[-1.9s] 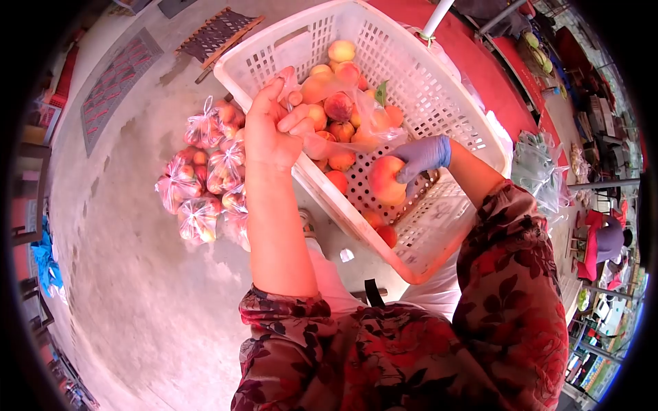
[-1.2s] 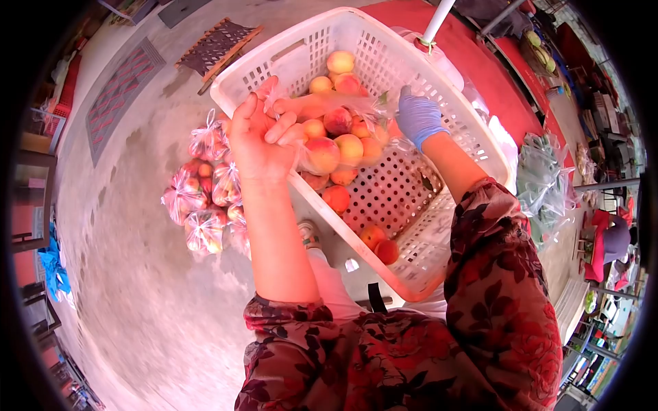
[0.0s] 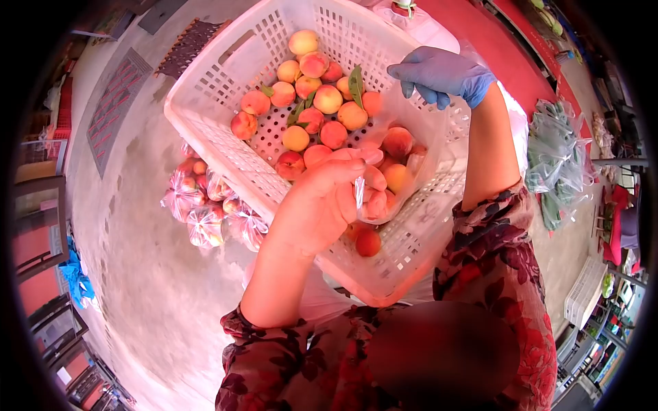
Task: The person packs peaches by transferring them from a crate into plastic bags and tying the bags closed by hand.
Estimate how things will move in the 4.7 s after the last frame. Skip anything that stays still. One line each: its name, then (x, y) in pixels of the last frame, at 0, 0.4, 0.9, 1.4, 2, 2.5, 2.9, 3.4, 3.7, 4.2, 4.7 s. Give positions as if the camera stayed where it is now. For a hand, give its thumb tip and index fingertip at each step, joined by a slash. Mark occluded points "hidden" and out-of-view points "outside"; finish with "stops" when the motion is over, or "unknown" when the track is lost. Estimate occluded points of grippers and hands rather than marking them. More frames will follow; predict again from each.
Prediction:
clear plastic bag of peaches: (396, 164) (350, 179) (342, 183) (347, 180) (346, 171) (354, 178) (358, 171) (353, 171) (362, 182) (359, 186) (362, 181)
yellow-orange peach: (352, 115) (352, 115) (335, 94) (360, 184) (329, 166) (322, 165) (322, 167) (318, 168) (320, 168) (319, 168) (321, 162)
peach with a leaf: (347, 88) (347, 88) (347, 88) (347, 88) (348, 97) (374, 148) hidden hidden hidden hidden hidden
red and yellow peach: (367, 242) (367, 242) (367, 242) (367, 242) (367, 242) (367, 242) (367, 242) (359, 247) (369, 169) (366, 170) hidden
left hand: (355, 165)/(373, 154) (382, 216)/(387, 206) (314, 188)/(313, 177) (318, 181)/(308, 178) (305, 173)/(301, 170) (297, 166)/(301, 152) (304, 169)/(306, 156) (300, 166)/(310, 149) (303, 165)/(310, 150) (301, 167)/(314, 154) (298, 168)/(309, 154)
right hand: (394, 74)/(419, 94) (341, 78)/(341, 65) (339, 100)/(338, 90) (338, 166)/(359, 172) (351, 89)/(351, 85) (373, 157)/(384, 139) (372, 232)/(373, 225) (375, 251)/(366, 247) (369, 168)/(377, 162) (367, 178)/(379, 162) (354, 167)/(365, 168)

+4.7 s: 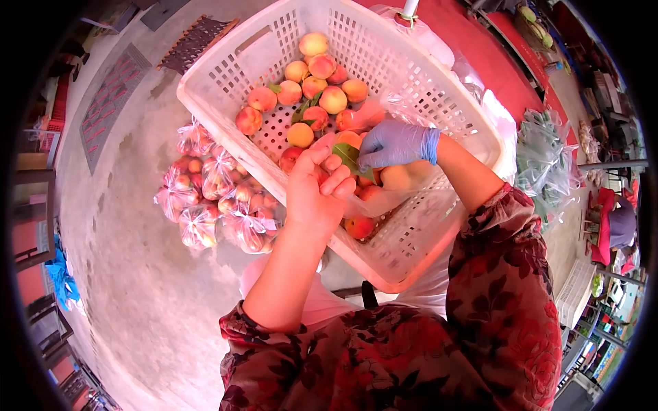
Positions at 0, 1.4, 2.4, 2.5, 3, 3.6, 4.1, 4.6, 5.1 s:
clear plastic bag of peaches: (382, 164) (442, 182) (377, 177) (374, 179) (369, 175) (376, 196) (378, 181) (411, 208) (420, 207)
red-orange peach: (359, 225) (359, 225) (359, 225) (361, 218) (368, 191) (379, 146) hidden hidden hidden
left hand: (323, 149)/(332, 138) (396, 181)/(403, 161) (324, 141)/(341, 144) (324, 142)/(338, 147) (314, 141)/(328, 142) (326, 143)/(338, 145) (328, 148)/(339, 150) (392, 159)/(404, 142) (421, 161)/(402, 160)
right hand: (367, 157)/(375, 160) (501, 153)/(477, 165) (368, 244)/(364, 236) (368, 242)/(361, 235) (367, 238)/(358, 230) (382, 147)/(385, 138) (375, 124)/(383, 121) (446, 159)/(420, 146) (423, 193)/(413, 195)

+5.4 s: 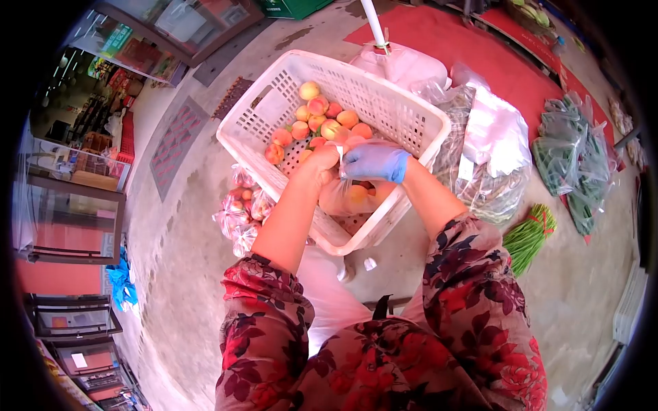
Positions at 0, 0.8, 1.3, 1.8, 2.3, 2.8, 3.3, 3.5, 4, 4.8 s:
clear plastic bag of peaches: (358, 187) (358, 169) (357, 165) (359, 167) (362, 168) (358, 166) (358, 167) (359, 167) (358, 165) (304, 162)
left hand: (359, 148)/(358, 143) (311, 164)/(310, 161) (326, 133)/(327, 133) (317, 136)/(319, 135) (328, 145)/(329, 148) (342, 139)/(349, 132) (344, 130)/(346, 130) (347, 135)/(348, 136) (324, 131)/(323, 136) (262, 174)/(255, 155)
right hand: (342, 174)/(352, 179) (373, 125)/(378, 130) (350, 101)/(346, 107) (356, 118)/(352, 119) (372, 129)/(373, 137) (337, 120)/(348, 133) (332, 122)/(331, 130) (331, 121)/(328, 127) (343, 118)/(351, 123) (316, 96)/(320, 104)

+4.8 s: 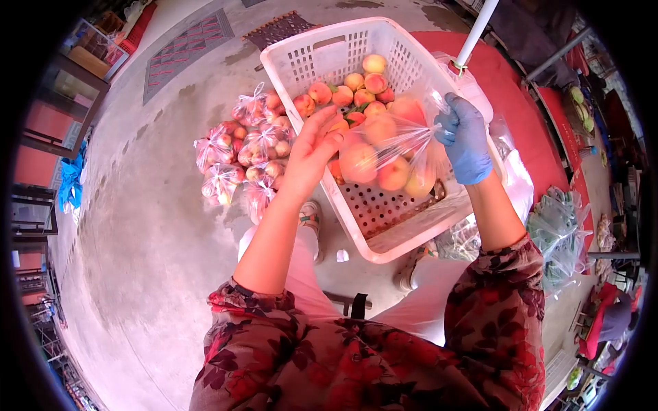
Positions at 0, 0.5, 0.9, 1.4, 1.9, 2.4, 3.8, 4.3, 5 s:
clear plastic bag of peaches: (391, 149) (218, 314) (143, 315) (173, 335) (204, 346) (208, 342) hidden hidden hidden
left hand: (341, 136)/(335, 106) (213, 308)/(261, 227) (141, 303)/(157, 249) (198, 331)/(175, 321) (204, 334)/(203, 332) (206, 339)/(207, 340) (312, 266)/(318, 257) (473, 279)/(478, 270) (469, 230)/(469, 230)

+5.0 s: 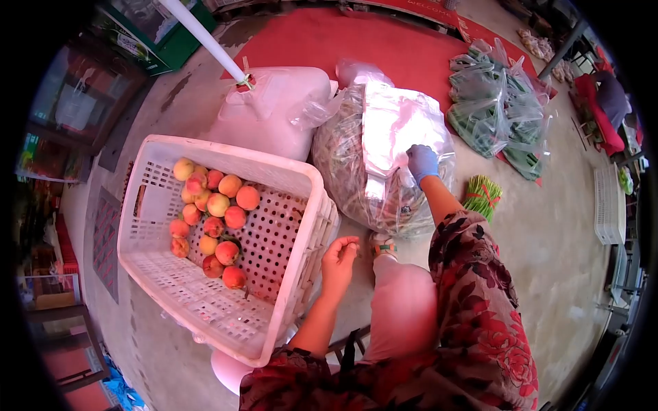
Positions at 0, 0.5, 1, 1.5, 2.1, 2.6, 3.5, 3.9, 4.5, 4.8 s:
clear plastic bag: (403, 134) (405, 178) (399, 175) (413, 198) outside outside outside outside (420, 409) outside
left hand: (353, 245)/(356, 240) (380, 215)/(385, 217) (387, 211)/(384, 208) (384, 222)/(381, 214) (324, 386)/(306, 362) outside outside/(241, 402) outside (380, 370)/(387, 359) (354, 381)/(356, 362)
right hand: (410, 152)/(411, 154) (387, 234)/(384, 232) (398, 193)/(403, 170) (417, 190)/(424, 178) (375, 391)/(347, 364) (384, 355)/(384, 345) (339, 379)/(347, 370) outside/(344, 396) (434, 408)/(433, 390) (514, 388)/(489, 392)

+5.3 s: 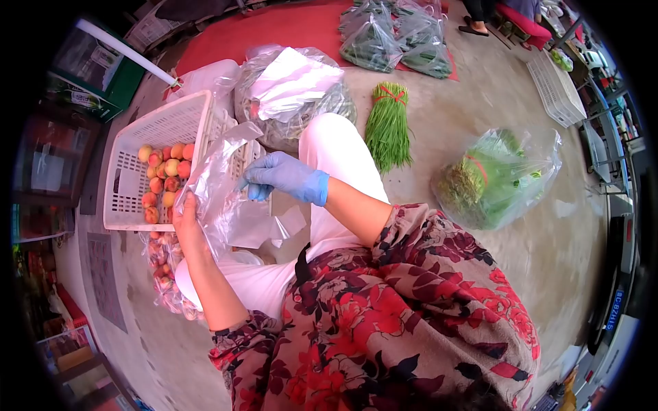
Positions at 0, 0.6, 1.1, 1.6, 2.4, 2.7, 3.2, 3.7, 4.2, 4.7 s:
clear plastic bag: (228, 190) (214, 216) (207, 242) (209, 241) (164, 212) (149, 239) (146, 171) (175, 180) stops
small red peach: (184, 170) (184, 170) (184, 170) (184, 170) (184, 170) (184, 170) (184, 170) (184, 170) (175, 168) (197, 186)
left hand: (189, 193)/(189, 186) (181, 209)/(181, 201) (169, 234)/(168, 229) (213, 234)/(202, 228) (158, 250)/(138, 250) (123, 230)/(109, 222) (143, 210)/(140, 208) (167, 205)/(169, 207) stops
right hand: (248, 177)/(243, 187) (238, 191)/(236, 194) (220, 219)/(216, 231) (206, 226)/(211, 223) (146, 130)/(146, 131) (99, 204)/(90, 197) (132, 115)/(129, 117) (152, 163)/(162, 152) (174, 176)/(181, 160) (198, 186)/(201, 179)

